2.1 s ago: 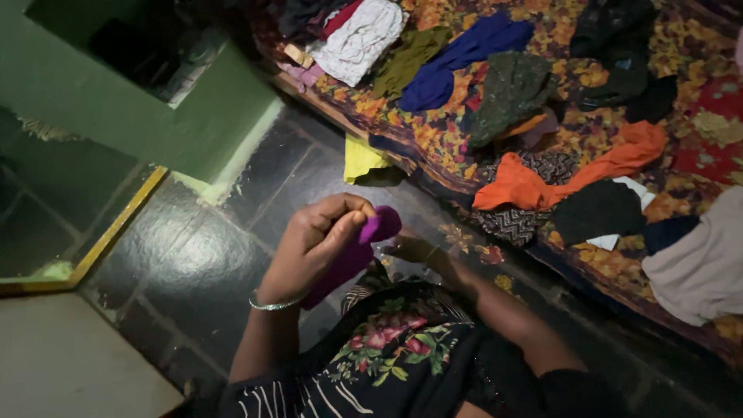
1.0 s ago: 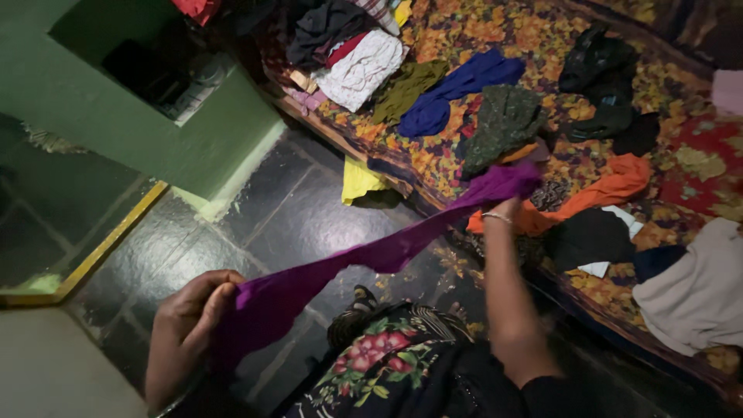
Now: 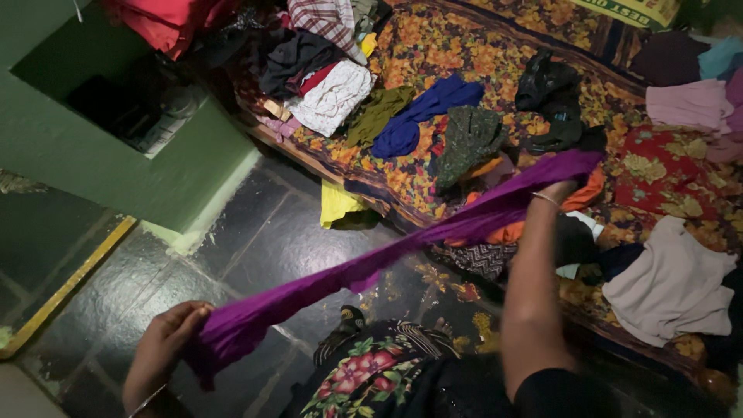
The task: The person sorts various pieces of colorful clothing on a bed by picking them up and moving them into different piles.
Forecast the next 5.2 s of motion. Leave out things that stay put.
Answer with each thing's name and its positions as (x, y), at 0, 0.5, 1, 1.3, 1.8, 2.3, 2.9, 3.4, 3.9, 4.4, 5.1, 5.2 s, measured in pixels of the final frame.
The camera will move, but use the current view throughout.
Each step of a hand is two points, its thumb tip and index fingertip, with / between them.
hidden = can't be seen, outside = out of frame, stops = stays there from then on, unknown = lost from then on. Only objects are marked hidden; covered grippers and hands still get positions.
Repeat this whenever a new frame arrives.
purple garment: (389, 253) (402, 250) (392, 263) (384, 257) (374, 259) (384, 273) (387, 276) (393, 272) (407, 272) (406, 257) (398, 245) (401, 243)
left hand: (204, 312)/(214, 312) (350, 259)/(347, 241) (370, 239)/(370, 238) (350, 236)/(356, 237) (362, 231)/(366, 236) (359, 240)/(360, 230) (377, 257)/(366, 230) (344, 238)/(350, 227) (334, 212)/(340, 210) (383, 231)/(386, 235) (388, 226)/(388, 192) (384, 224)/(390, 203)
right hand: (582, 153)/(571, 138) (418, 202)/(417, 186) (384, 255)/(382, 246) (425, 233)/(429, 193) (420, 236)/(422, 207) (421, 231)/(412, 216) (380, 260)/(376, 251) (403, 260)/(397, 241) (466, 254)/(444, 247) (423, 269)/(413, 276) (421, 231)/(420, 209) (433, 240)/(429, 220)

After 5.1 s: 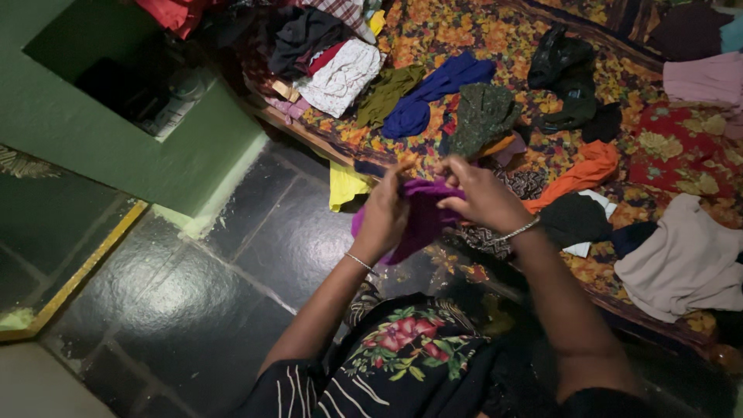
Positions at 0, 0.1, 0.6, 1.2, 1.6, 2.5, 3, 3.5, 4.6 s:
purple garment: (418, 217) (420, 216) (448, 250) (420, 259) (461, 190) (473, 115) (474, 125) (484, 107) (478, 117)
left hand: (408, 198)/(409, 165) (403, 197)/(410, 176) (423, 231)/(432, 223) (419, 223)/(425, 221) (440, 160)/(448, 156) (469, 160)/(472, 138) (479, 164)/(477, 144) (484, 166)/(475, 138) (362, 232)/(355, 222)
right hand: (441, 204)/(440, 182) (453, 213)/(448, 194) (452, 230)/(466, 196) (435, 290)/(423, 261) (475, 182)/(468, 167) (485, 149)/(474, 122) (487, 158)/(477, 133) (458, 123)/(454, 113) (392, 132)/(391, 129)

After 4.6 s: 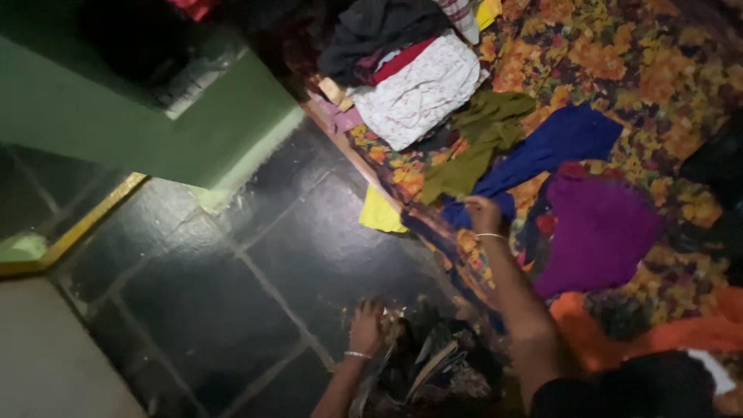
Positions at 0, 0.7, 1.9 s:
olive green garment: (477, 145) (387, 161) outside
left hand: (387, 319)/(382, 300) (271, 294)/(257, 266) outside
right hand: (462, 198)/(462, 194) (384, 186)/(387, 174) outside

